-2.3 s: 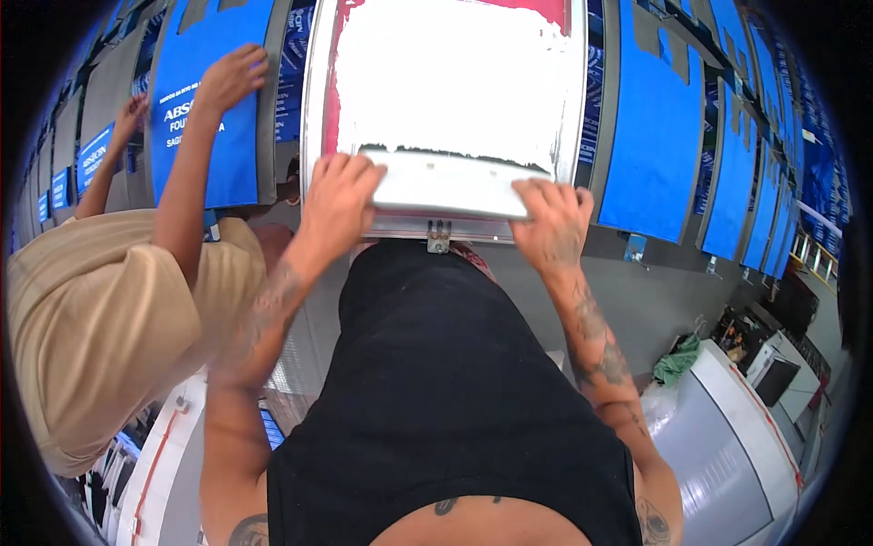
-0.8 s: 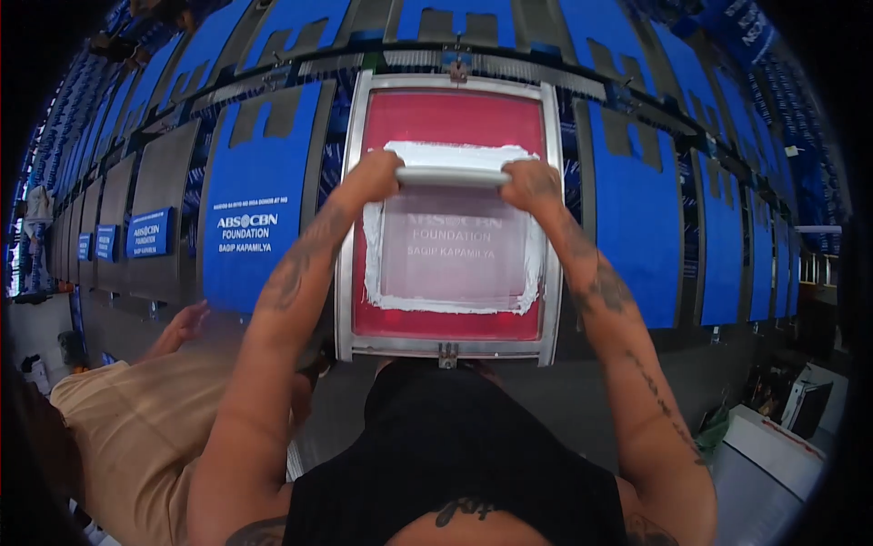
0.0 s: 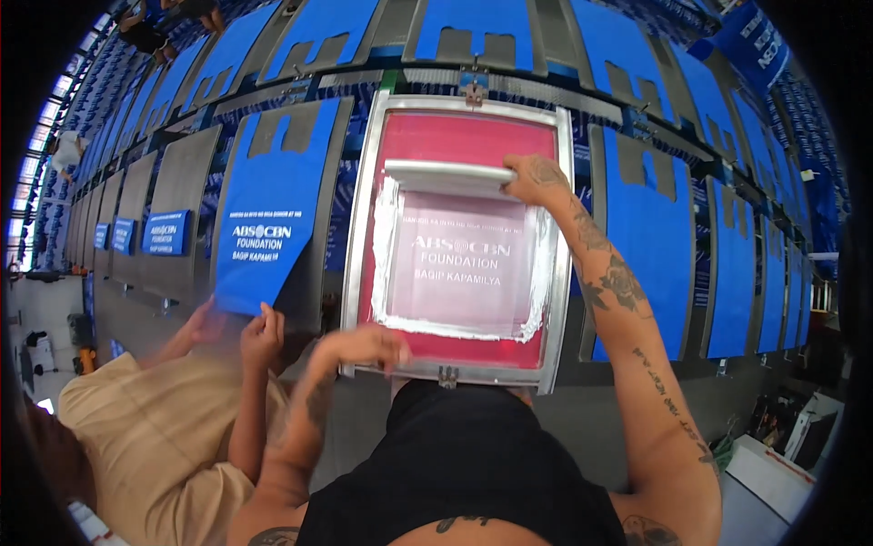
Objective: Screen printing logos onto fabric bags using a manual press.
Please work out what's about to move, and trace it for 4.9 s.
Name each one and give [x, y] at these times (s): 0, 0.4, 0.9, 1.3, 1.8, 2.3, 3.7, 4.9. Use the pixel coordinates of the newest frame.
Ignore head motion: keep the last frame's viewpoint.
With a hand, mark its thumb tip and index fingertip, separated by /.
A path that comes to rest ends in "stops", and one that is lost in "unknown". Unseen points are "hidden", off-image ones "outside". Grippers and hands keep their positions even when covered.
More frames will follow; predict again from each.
metal squeegee: [453, 177] [451, 157] [457, 156] [458, 248] [460, 289] [463, 223] [439, 297] [472, 166]
left hand: [411, 341]/[410, 346] [447, 376]/[443, 396] [447, 382]/[444, 404] [452, 385]/[445, 406] [453, 385]/[449, 403] [444, 359]/[440, 366] [395, 300]/[402, 281] [422, 171]/[422, 158]
right hand: [508, 188]/[510, 171] [493, 166]/[485, 141] [490, 169]/[486, 146] [498, 252]/[487, 237] [497, 307]/[494, 283] [513, 254]/[513, 231] [494, 315]/[488, 294] [518, 180]/[522, 168]

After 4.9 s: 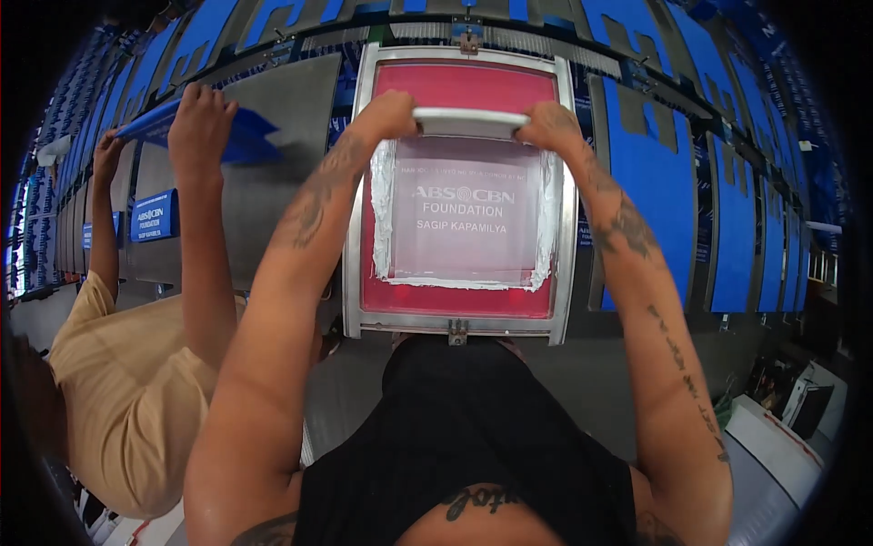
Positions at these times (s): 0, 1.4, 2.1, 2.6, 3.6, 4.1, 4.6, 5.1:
metal squeegee: [469, 123] [463, 89] [463, 239] [535, 208] [712, 233] [701, 233] [702, 237] [646, 181]
red printing screen with aluminum frame: [461, 188] [468, 207] [454, 197] [454, 205] [657, 220] [645, 215] [629, 222] [639, 209]
left hand: [416, 131]/[414, 118] [456, 348]/[462, 360] [462, 338]/[465, 356] [368, 295]/[364, 298] [566, 267]/[548, 277] [558, 261]/[541, 265] [557, 268]/[543, 275] [601, 217]/[611, 182]
right hand: [520, 137]/[523, 123] [486, 95]/[477, 70] [501, 244]/[486, 227] [555, 248]/[559, 233] [718, 247]/[707, 238] [708, 243]/[696, 240] [707, 251]/[694, 245] [667, 193]/[663, 179]

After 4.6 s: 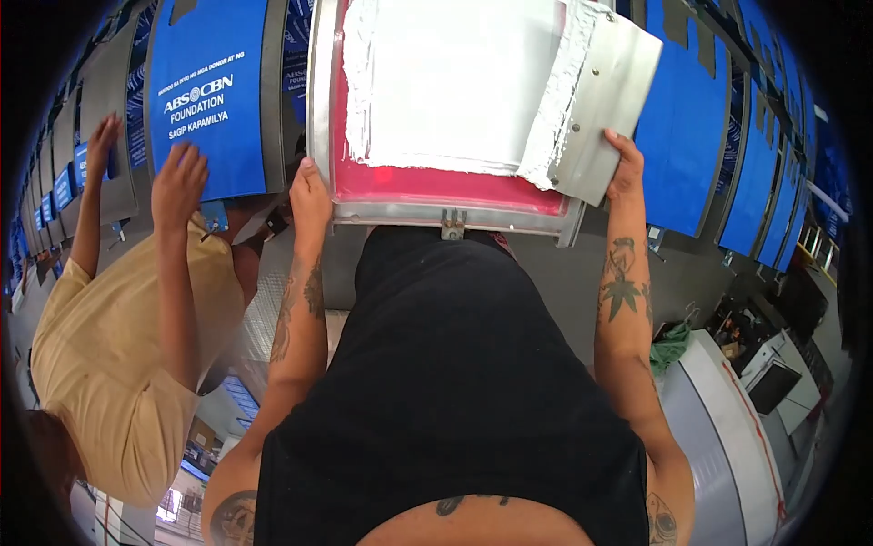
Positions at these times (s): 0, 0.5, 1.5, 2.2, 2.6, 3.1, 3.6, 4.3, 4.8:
metal squeegee: [600, 106] [456, 15] [499, 80] [534, 80] [448, 53] [420, 58] [469, 141] [482, 21] [476, 27]
red printing screen with aluminum frame: [450, 79] [465, 57] stops
left hand: [307, 158]/[317, 164] [344, 82]/[334, 32] [420, 38]/[436, 34] outside/[526, 5] [360, 113]/[360, 87] [396, 142]/[377, 107] [385, 157]/[400, 123] [395, 24]/[407, 12] [385, 37]/[398, 21]
right hand: [606, 128]/[588, 117] [506, 30]/[495, 9] [573, 133]/[576, 118] [526, 163]/[543, 152] [545, 25]/[525, 9] [489, 2]/outside [542, 174]/[540, 152] [565, 55]/[555, 37] [554, 64]/[548, 44]

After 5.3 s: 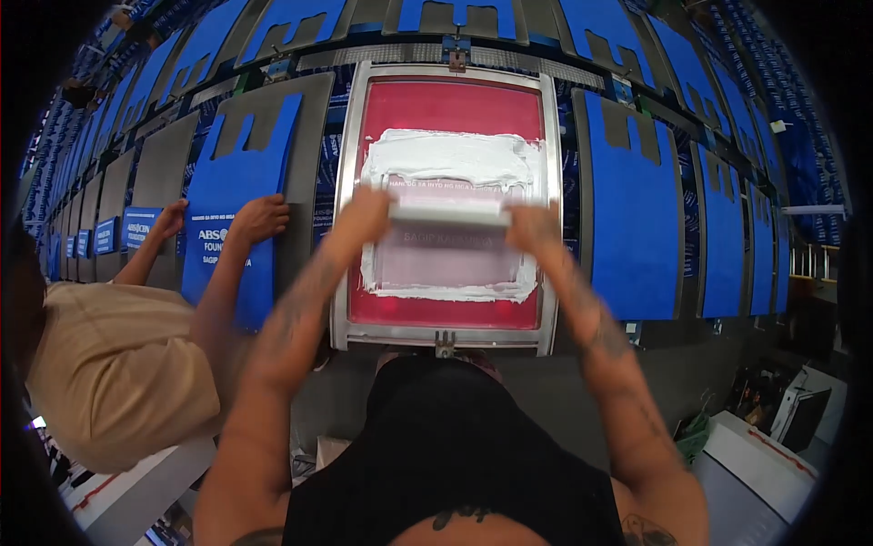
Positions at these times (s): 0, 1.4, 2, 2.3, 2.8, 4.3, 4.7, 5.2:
metal squeegee: [449, 216] [438, 113] [445, 116] [448, 118] [444, 206] [561, 222] [563, 222] [568, 225]
red printing screen with aluminum frame: [449, 205] [449, 205] [435, 211] [437, 213] [449, 206] [454, 212] [455, 209] [457, 222]
left hand: [384, 221]/[394, 205] [398, 133]/[392, 105] [440, 346]/[447, 365] [442, 351]/[448, 372] [450, 344]/[449, 369] [330, 291]/[343, 298] [333, 288]/[344, 295] [344, 294]/[349, 293]
right hand: [512, 231]/[506, 211] [491, 131]/[490, 113] [471, 122]/[473, 107] [470, 121]/[470, 104] [483, 212]/[469, 197] [573, 241]/[564, 233] [571, 234]/[559, 230] [579, 247]/[569, 241]

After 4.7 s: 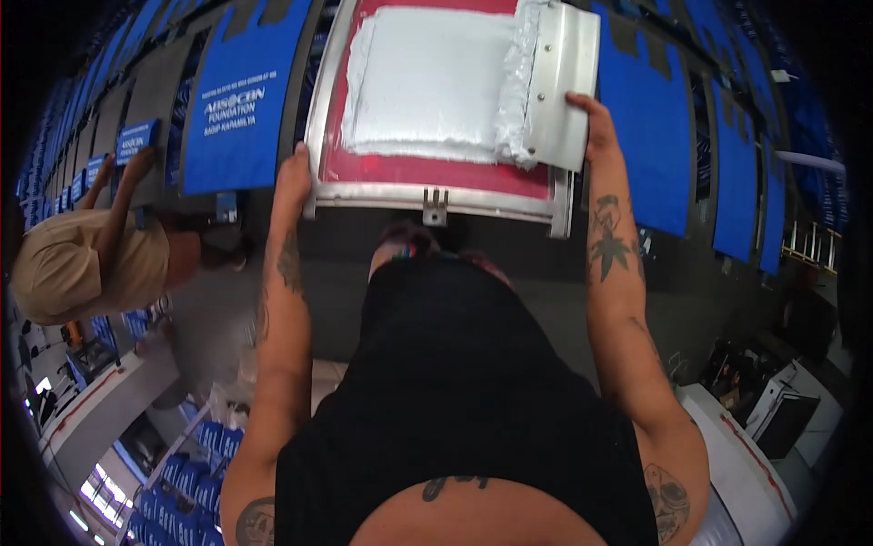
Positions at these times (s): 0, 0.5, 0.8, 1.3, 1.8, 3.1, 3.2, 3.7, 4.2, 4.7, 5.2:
metal squeegee: [559, 85] [565, 96] [534, 47] [438, 99] [445, 144] [456, 58] [459, 27] [456, 5] [437, 21] outside [444, 14]
red printing screen with aluminum frame: [443, 75] [443, 92] [443, 79] [440, 73] [440, 73] [440, 73] [440, 73] [440, 73] [438, 94] [434, 85] [435, 84]
left hand: [302, 142]/[315, 160] [314, 154]/[320, 160] [317, 150]/[327, 153] [375, 111]/[387, 79] [378, 142]/[384, 130] [394, 60]/[399, 53] [403, 28]/[407, 19] outside [418, 216]/[425, 247] [423, 208]/[431, 236] [432, 212]/[437, 241]
right hand: [568, 94]/[555, 96] [577, 115]/[566, 114] [542, 62]/[543, 58] [485, 118]/[473, 100] [517, 153]/[508, 134] [516, 74]/[516, 60] [514, 41]/[516, 27] [509, 11]/[507, 4] [488, 24]/[476, 11] [477, 2]/outside [477, 19]/[468, 6]

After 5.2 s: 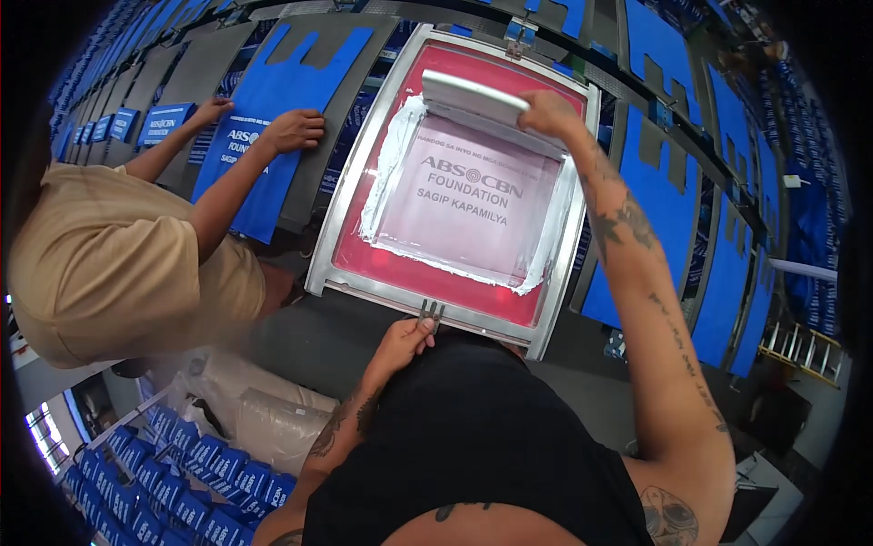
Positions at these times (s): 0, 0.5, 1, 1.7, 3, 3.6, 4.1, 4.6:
metal squeegee: [491, 109] [435, 293] [581, 224] [577, 235] [541, 179] [469, 262] [462, 266] [454, 292]
red printing screen with aluminum frame: [464, 182] [469, 178] [469, 184] [474, 199] [470, 195] [478, 192] stops
left hand: [432, 319]/[430, 345] [440, 323]/[430, 347] [338, 229]/[329, 229] [331, 240]/[340, 256] [346, 238]/[359, 242] [398, 255]/[414, 241] [395, 253]/[408, 241] [386, 270]/[400, 261]
right hand: [522, 125]/[517, 106] [473, 311]/[464, 290] [579, 239]/[579, 235] [586, 253]/[575, 243] [561, 206]/[565, 193] [530, 292]/[529, 266] [522, 286]/[522, 264] [519, 310]/[514, 288]

